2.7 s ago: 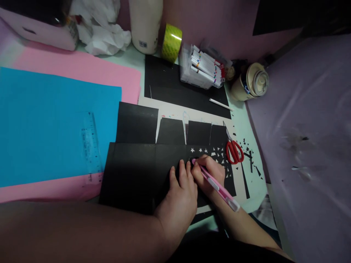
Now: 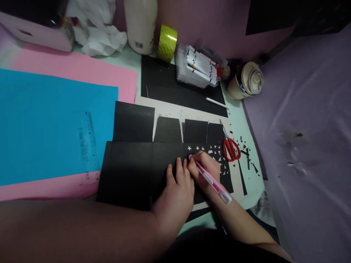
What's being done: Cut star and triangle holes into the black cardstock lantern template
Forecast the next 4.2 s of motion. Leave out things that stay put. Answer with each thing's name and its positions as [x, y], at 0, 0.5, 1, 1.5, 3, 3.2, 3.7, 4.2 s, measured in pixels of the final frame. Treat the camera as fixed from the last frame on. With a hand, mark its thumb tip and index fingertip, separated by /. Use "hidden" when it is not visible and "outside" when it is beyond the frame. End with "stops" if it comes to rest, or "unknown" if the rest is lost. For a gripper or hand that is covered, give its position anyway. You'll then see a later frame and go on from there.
pink craft knife pen: [210, 180] [230, 153] [213, 144] [213, 147] [210, 141] [210, 141] [211, 144] [211, 145]
right hand: [191, 160]/[191, 165] [205, 151]/[206, 148] [196, 152]/[198, 150] [198, 155]/[198, 155] [193, 153]/[195, 150] [192, 153]/[195, 150] [192, 154]/[196, 152] [193, 155]/[196, 153]

